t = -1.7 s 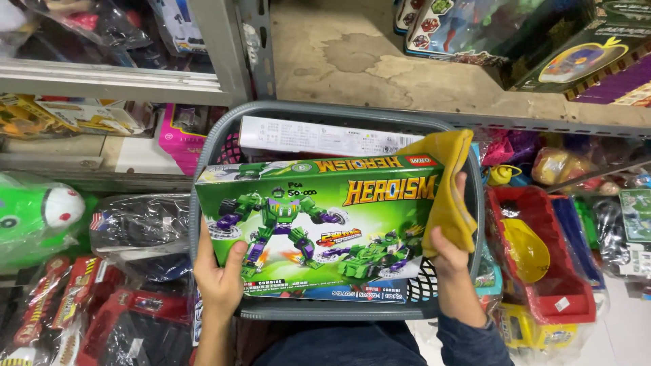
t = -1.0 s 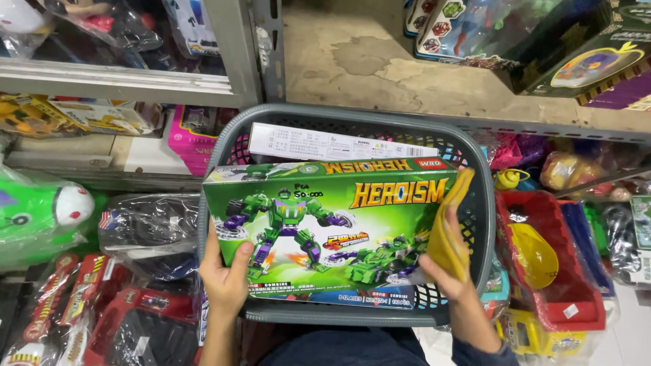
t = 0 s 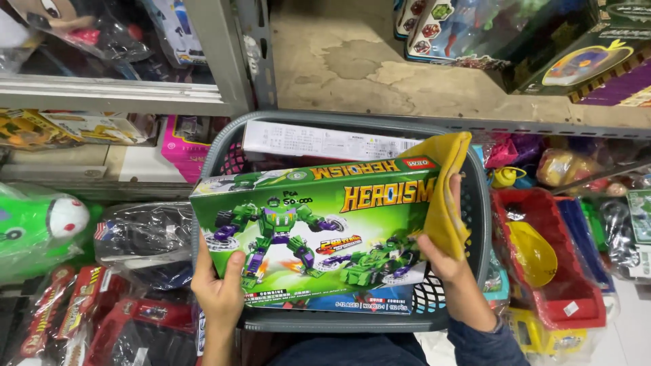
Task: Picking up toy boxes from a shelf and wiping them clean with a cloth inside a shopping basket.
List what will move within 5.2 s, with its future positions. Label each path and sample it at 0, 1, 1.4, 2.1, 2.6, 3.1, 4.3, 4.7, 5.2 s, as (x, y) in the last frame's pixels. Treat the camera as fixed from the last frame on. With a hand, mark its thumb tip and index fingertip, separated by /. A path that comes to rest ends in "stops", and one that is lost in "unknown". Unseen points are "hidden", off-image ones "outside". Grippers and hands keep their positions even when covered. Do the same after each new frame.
green Heroism robot toy box: (315, 230) (305, 224) (307, 223) (306, 222) (306, 226) (329, 238) (341, 249) (332, 254) (335, 249)
yellow checked cloth: (446, 193) (423, 223) (424, 211) (435, 177) (427, 187) (485, 186) (333, 284) (399, 242) (430, 241)
left hand: (240, 252)/(212, 222) (231, 248)/(201, 220) (229, 246)/(200, 219) (232, 248)/(203, 220) (231, 249)/(202, 220) (257, 290)/(232, 267) (266, 286)/(235, 263) (281, 296)/(227, 270) (272, 290)/(231, 261)
right hand: (419, 242)/(448, 190) (399, 257)/(420, 209) (398, 251)/(422, 201) (406, 224)/(428, 174) (405, 229)/(422, 182) (466, 227)/(491, 193) outside/(280, 317) (354, 316)/(332, 258) (391, 299)/(378, 247)

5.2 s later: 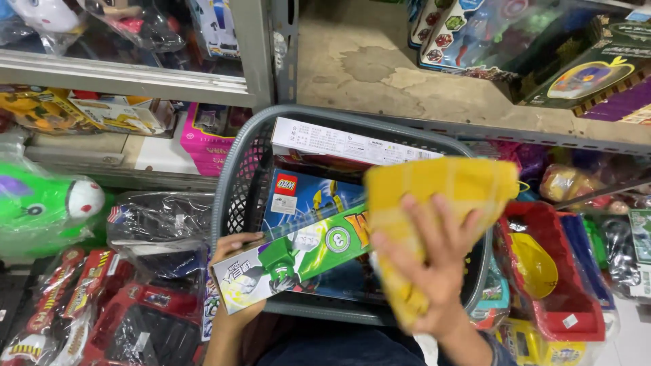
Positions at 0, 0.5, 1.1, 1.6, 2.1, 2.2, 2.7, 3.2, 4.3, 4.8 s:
green Heroism robot toy box: (341, 238) (335, 238) (346, 231) (345, 235) (345, 232) (342, 228) (349, 234) (337, 234) (333, 215) (347, 208)
yellow checked cloth: (432, 224) (412, 224) (307, 264) (451, 203) (317, 260) (332, 248) (378, 230) (470, 185) (448, 199) (486, 225)
left hand: (279, 275)/(241, 243) (273, 266)/(236, 240) (273, 274)/(241, 243) (272, 274)/(233, 246) (267, 277)/(234, 242) (258, 283)/(229, 242) (262, 288)/(256, 250) (248, 291)/(239, 242) (239, 259)/(238, 240) (266, 203)/(213, 165)
right hand: (394, 278)/(384, 228) (374, 284)/(358, 232) (298, 356)/(263, 308) (390, 272)/(379, 218) (318, 320)/(282, 276) (329, 338)/(276, 287) (309, 321)/(288, 257) (413, 240)/(413, 185) (486, 209)/(461, 185) (448, 247)/(475, 204)

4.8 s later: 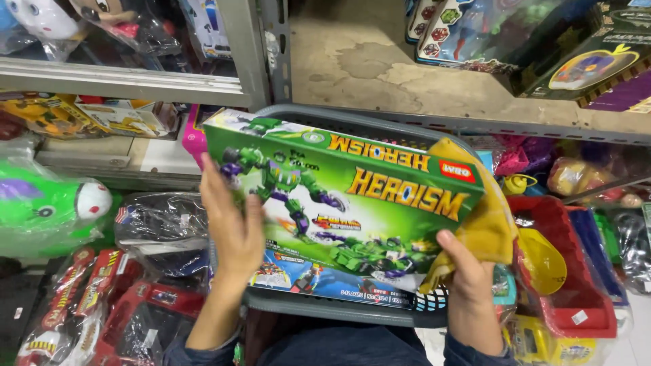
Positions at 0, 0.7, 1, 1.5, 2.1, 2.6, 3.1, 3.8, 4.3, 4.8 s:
green Heroism robot toy box: (341, 201) (282, 181) (257, 175) (184, 220) (306, 203) (306, 203) (293, 207) (301, 203) (295, 197) (316, 215)
yellow checked cloth: (480, 219) (373, 247) (352, 229) (431, 190) (380, 211) (357, 193) (387, 167) (390, 175) (385, 171) (395, 203)
left hand: (261, 197)/(208, 160) (353, 288)/(307, 231) (294, 291)/(271, 259) (107, 317)/(101, 280) (222, 221)/(199, 185) (221, 221)/(200, 186) (202, 223)/(182, 187) (211, 215)/(191, 179) (208, 215)/(186, 181) (225, 218)/(207, 183)
right hand: (443, 240)/(470, 198) (381, 278)/(366, 232) (374, 246)/(355, 223) (449, 204)/(450, 179) (357, 241)/(343, 209) (332, 239)/(312, 198) (364, 208)/(353, 173) (369, 217)/(353, 178) (352, 219)/(336, 179) (372, 239)/(362, 199)

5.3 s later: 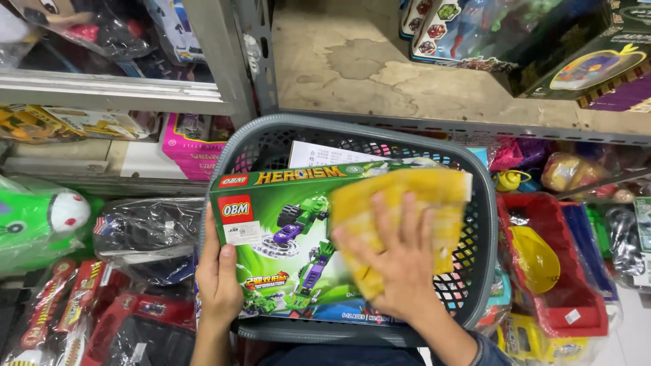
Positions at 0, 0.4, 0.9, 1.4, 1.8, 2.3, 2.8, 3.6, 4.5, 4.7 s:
green Heroism robot toy box: (328, 239) (326, 237) (324, 227) (316, 228) (318, 227) (316, 226) stops
yellow checked cloth: (399, 226) (356, 222) (287, 211) (309, 246) (307, 281) (388, 251) (409, 243) (368, 226) (269, 221) (278, 193)
left hand: (227, 245)/(212, 208) (226, 244)/(209, 207) (196, 273)/(204, 205) (168, 284)/(200, 198) (167, 279)/(199, 199) (216, 239)/(196, 204) (218, 236)/(196, 203) (217, 237)/(198, 204) (182, 263)/(203, 205) (175, 269)/(200, 203)
right hand: (352, 269)/(341, 229) (331, 267)/(312, 224) (279, 270)/(224, 237) (299, 304)/(256, 268) (319, 326)/(262, 310) (335, 296)/(323, 264) (362, 278)/(358, 244) (347, 266)/(328, 230) (290, 283)/(220, 248) (254, 265)/(212, 218)

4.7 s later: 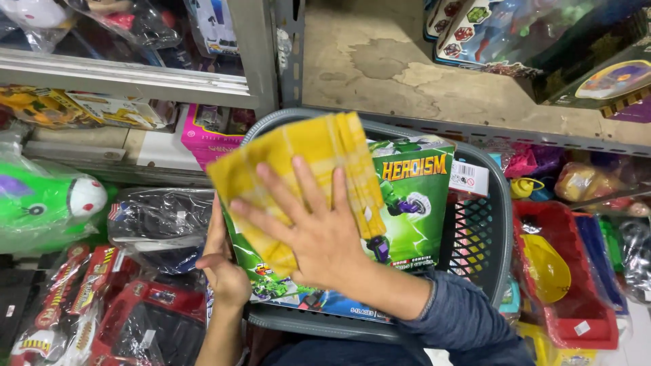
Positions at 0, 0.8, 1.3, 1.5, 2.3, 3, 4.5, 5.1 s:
yellow checked cloth: (300, 188) (364, 242) (391, 252) (375, 260) (422, 220) (429, 194) (391, 200) (381, 202)
left hand: (197, 260)/(219, 196) (206, 254)/(219, 194) (252, 234)/(218, 197) (257, 234)/(217, 196) stops
right hand: (273, 259)/(236, 211) (358, 311)/(307, 270) (374, 293)/(353, 261) (368, 303)/(335, 274) (381, 262)/(374, 223) (374, 241)/(367, 200) (358, 239)/(349, 194) (344, 248)/(327, 207)

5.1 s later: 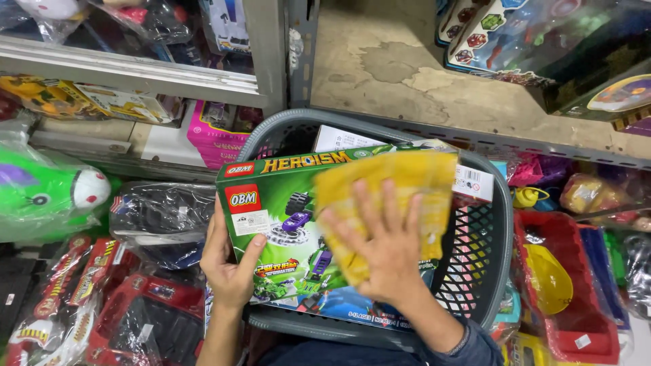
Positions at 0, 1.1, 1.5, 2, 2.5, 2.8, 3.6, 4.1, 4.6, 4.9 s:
green Heroism robot toy box: (336, 222) (333, 222) (330, 216) (327, 216) (329, 210) (373, 167) (467, 14) outside outside outside
yellow checked cloth: (387, 208) (332, 260) (372, 234) (455, 165) (490, 184) (511, 176) (474, 217) stops
left hand: (259, 234)/(223, 194) (207, 264)/(216, 193) (221, 251)/(214, 197) (234, 236)/(211, 197) (226, 203)/(194, 151) (227, 134)/(248, 68) (384, 68)/outside outside outside outside
right hand: (347, 253)/(331, 211) (345, 309)/(289, 285) (364, 287)/(328, 252) (410, 206)/(417, 160) (466, 226)/(477, 165) (501, 192)/(501, 167) (475, 133)/(491, 99) (419, 21)/outside outside outside

